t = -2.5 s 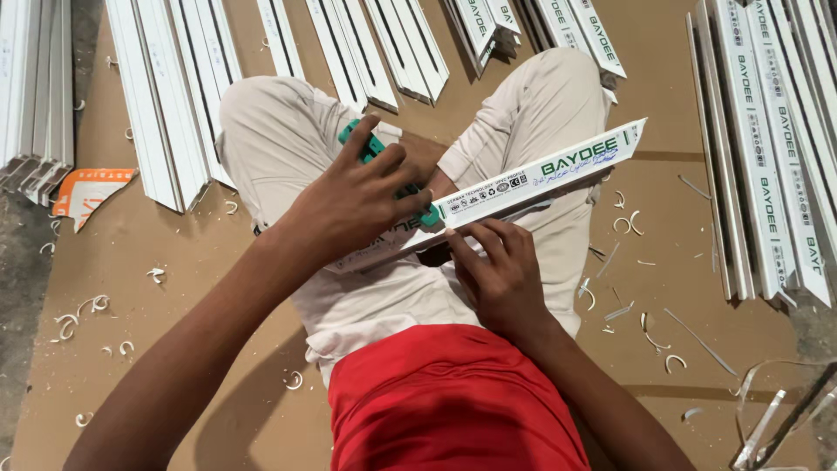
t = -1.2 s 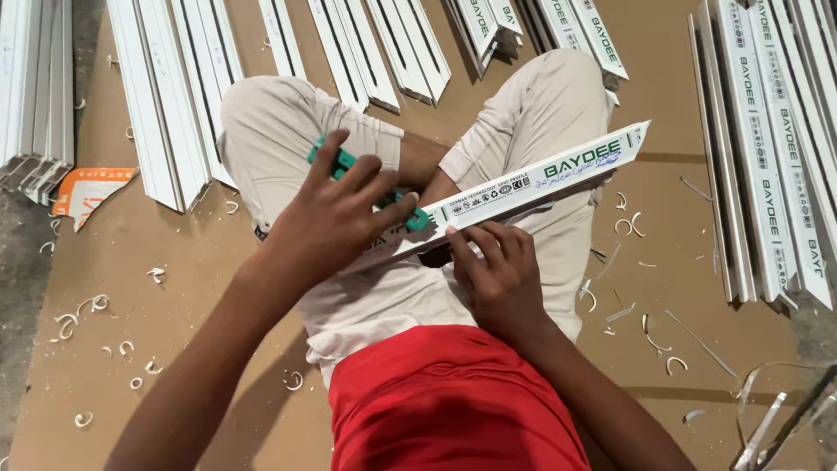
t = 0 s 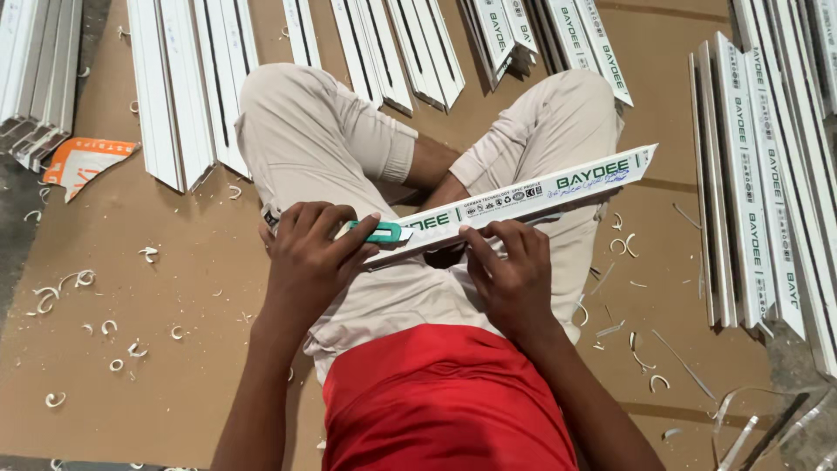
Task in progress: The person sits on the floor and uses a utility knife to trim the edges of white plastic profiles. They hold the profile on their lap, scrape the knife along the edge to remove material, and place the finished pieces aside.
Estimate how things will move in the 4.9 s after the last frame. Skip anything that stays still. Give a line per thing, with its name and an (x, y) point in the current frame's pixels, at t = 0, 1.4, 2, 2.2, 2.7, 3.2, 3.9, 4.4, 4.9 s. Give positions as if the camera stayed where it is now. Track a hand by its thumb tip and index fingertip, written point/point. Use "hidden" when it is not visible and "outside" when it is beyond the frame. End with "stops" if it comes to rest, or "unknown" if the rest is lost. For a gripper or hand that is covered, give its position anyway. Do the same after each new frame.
green utility knife: (364, 232) (507, 268) (509, 295) (503, 285) (511, 278) (521, 274) (517, 274) (511, 283) (525, 284)
left hand: (376, 250)/(377, 217) (432, 257)/(413, 213) (423, 248)/(408, 210) (419, 252)/(409, 210) (423, 249)/(410, 210) (422, 250)/(410, 209) (423, 254)/(410, 213) stops
right hand: (471, 254)/(466, 226) (520, 299)/(512, 283) (504, 317)/(521, 287) (505, 306)/(517, 276) (515, 297)/(524, 264) (527, 293)/(532, 262) (523, 292)/(529, 262) (528, 300)/(527, 269) (532, 286)/(519, 267)

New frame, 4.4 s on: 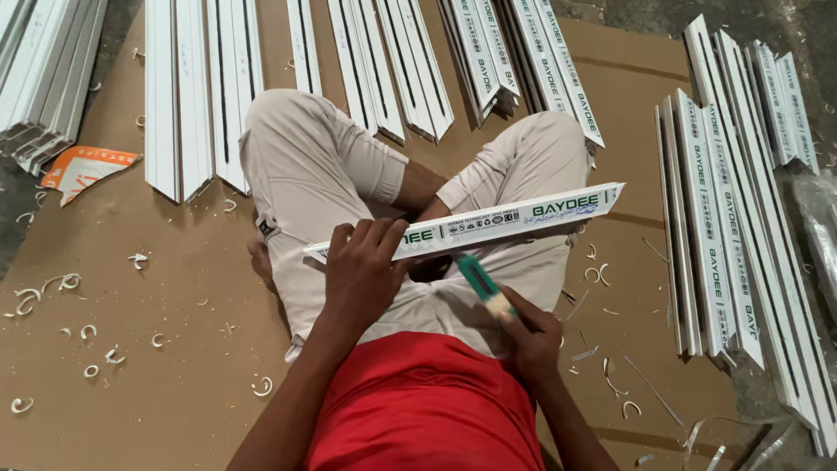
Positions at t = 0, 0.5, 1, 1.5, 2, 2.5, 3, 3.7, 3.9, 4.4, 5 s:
green utility knife: (490, 296) (505, 295) (497, 261) (497, 253) (490, 253) (490, 256) (512, 255) (476, 268) (470, 281) (496, 286) (493, 285)
right hand: (506, 312)/(506, 284) (511, 296)/(499, 279) (492, 261)/(490, 252) (478, 243)/(501, 251) (468, 242)/(497, 257) (469, 243)/(492, 267) (499, 251)/(503, 264) (467, 273)/(479, 261) (461, 289)/(469, 263) (490, 254)/(478, 267) (489, 251)/(475, 267)

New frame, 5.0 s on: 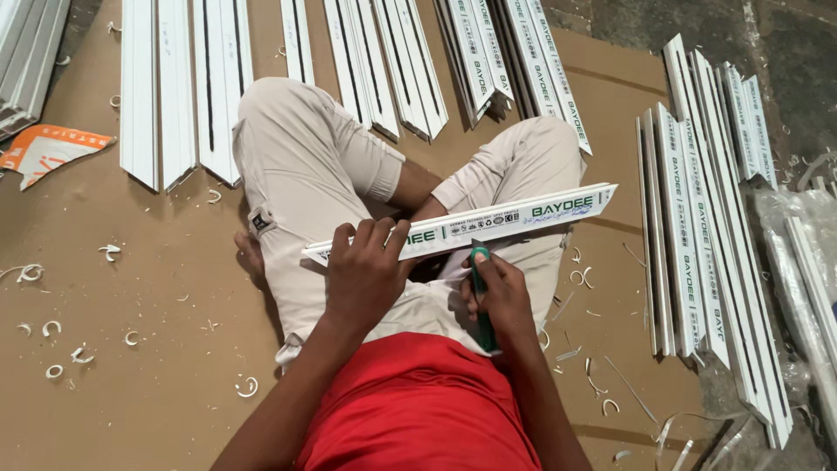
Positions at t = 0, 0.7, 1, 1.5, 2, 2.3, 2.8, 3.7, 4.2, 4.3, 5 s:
green utility knife: (481, 288) (467, 288) (461, 278) (497, 267) (494, 244) (496, 266) (506, 295) (496, 283) (494, 284) (495, 283) (506, 259)
white BAYDEE plastic profile: (460, 228) (442, 234) (436, 228) (464, 224) stops
right hand: (480, 254)/(463, 269) (469, 258)/(462, 277) (460, 251)/(450, 267) (481, 248)/(480, 252) (476, 233)/(487, 235) (473, 258)/(478, 260) (498, 264)/(490, 276) (492, 251)/(478, 257) (494, 252)/(477, 259) (497, 251)/(481, 258) (496, 240)/(496, 262)

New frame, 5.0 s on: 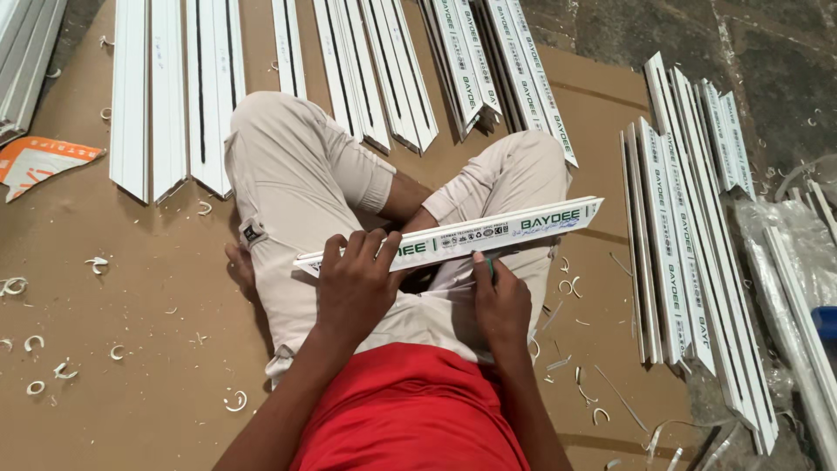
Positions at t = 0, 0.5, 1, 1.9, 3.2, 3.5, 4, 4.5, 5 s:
right hand: (481, 254)/(481, 275) (479, 254)/(483, 274) (474, 249)/(482, 271) (482, 257)/(485, 275) (475, 262)/(484, 273) (484, 255)/(481, 272) (484, 261)/(479, 274) (460, 270)/(477, 279) (465, 272)/(476, 285)

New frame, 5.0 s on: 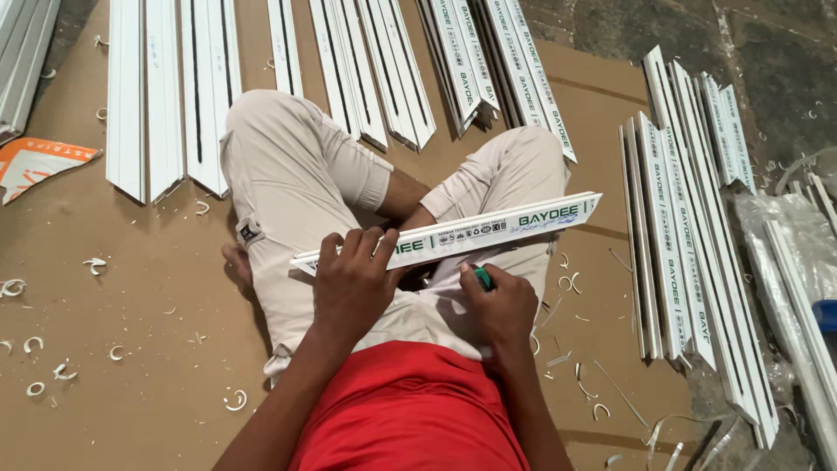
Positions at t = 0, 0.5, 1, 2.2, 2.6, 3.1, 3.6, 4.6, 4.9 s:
green utility knife: (483, 279) (492, 253) (501, 256) (486, 258) (485, 254) (489, 259) (496, 256) (487, 252) (525, 284)
white BAYDEE plastic profile: (447, 238) (446, 237) (446, 238) (444, 237) (444, 235) (444, 236) (442, 235) (437, 236) (461, 228)
left hand: (405, 265)/(391, 230) (407, 264)/(391, 229) (406, 265)/(390, 229) (402, 265)/(389, 229) (399, 265)/(389, 230) (399, 266)/(389, 229) (400, 265)/(388, 229) (398, 267)/(383, 224) (322, 277)/(306, 238)
right hand: (464, 269)/(475, 281) (498, 248)/(496, 267) (495, 247)/(497, 261) (492, 246)/(488, 264) (489, 247)/(486, 261) (494, 246)/(488, 266) (485, 242)/(488, 261) (494, 249)/(489, 284) (505, 278)/(515, 292)

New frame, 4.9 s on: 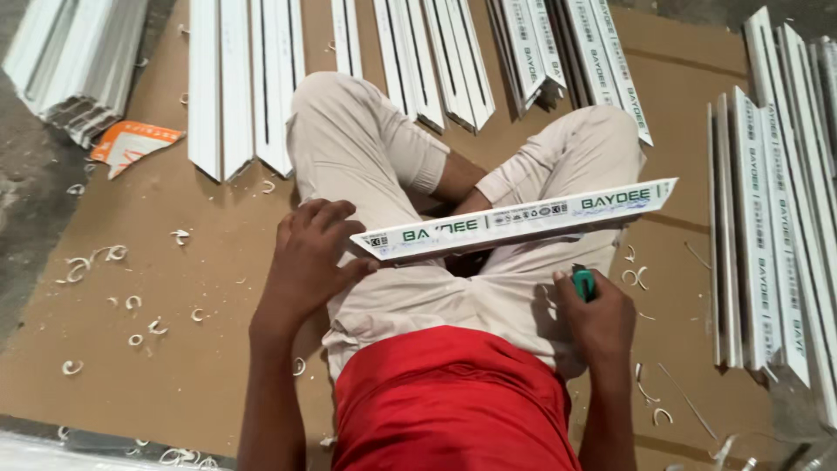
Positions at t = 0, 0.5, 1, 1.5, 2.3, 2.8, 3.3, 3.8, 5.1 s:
green utility knife: (583, 284) (573, 284) (535, 288) (536, 272) (505, 282) (498, 284) (498, 284) (481, 316) hidden
white BAYDEE plastic profile: (514, 222) (518, 225) (528, 232) (535, 229) (75, 113) outside (52, 110) (436, 122) hidden
left hand: (374, 267)/(361, 229) (375, 254)/(367, 231) (399, 264)/(398, 236) (417, 254)/(416, 225) outside outside (16, 241)/outside (327, 214)/(325, 205) unknown
right hand: (561, 276)/(572, 291) (548, 280)/(558, 267) (508, 285)/(516, 266) (522, 270)/(513, 258) (497, 277)/(485, 270) (498, 261)/(481, 257) (493, 271)/(479, 265) (494, 305)/(465, 300) unknown

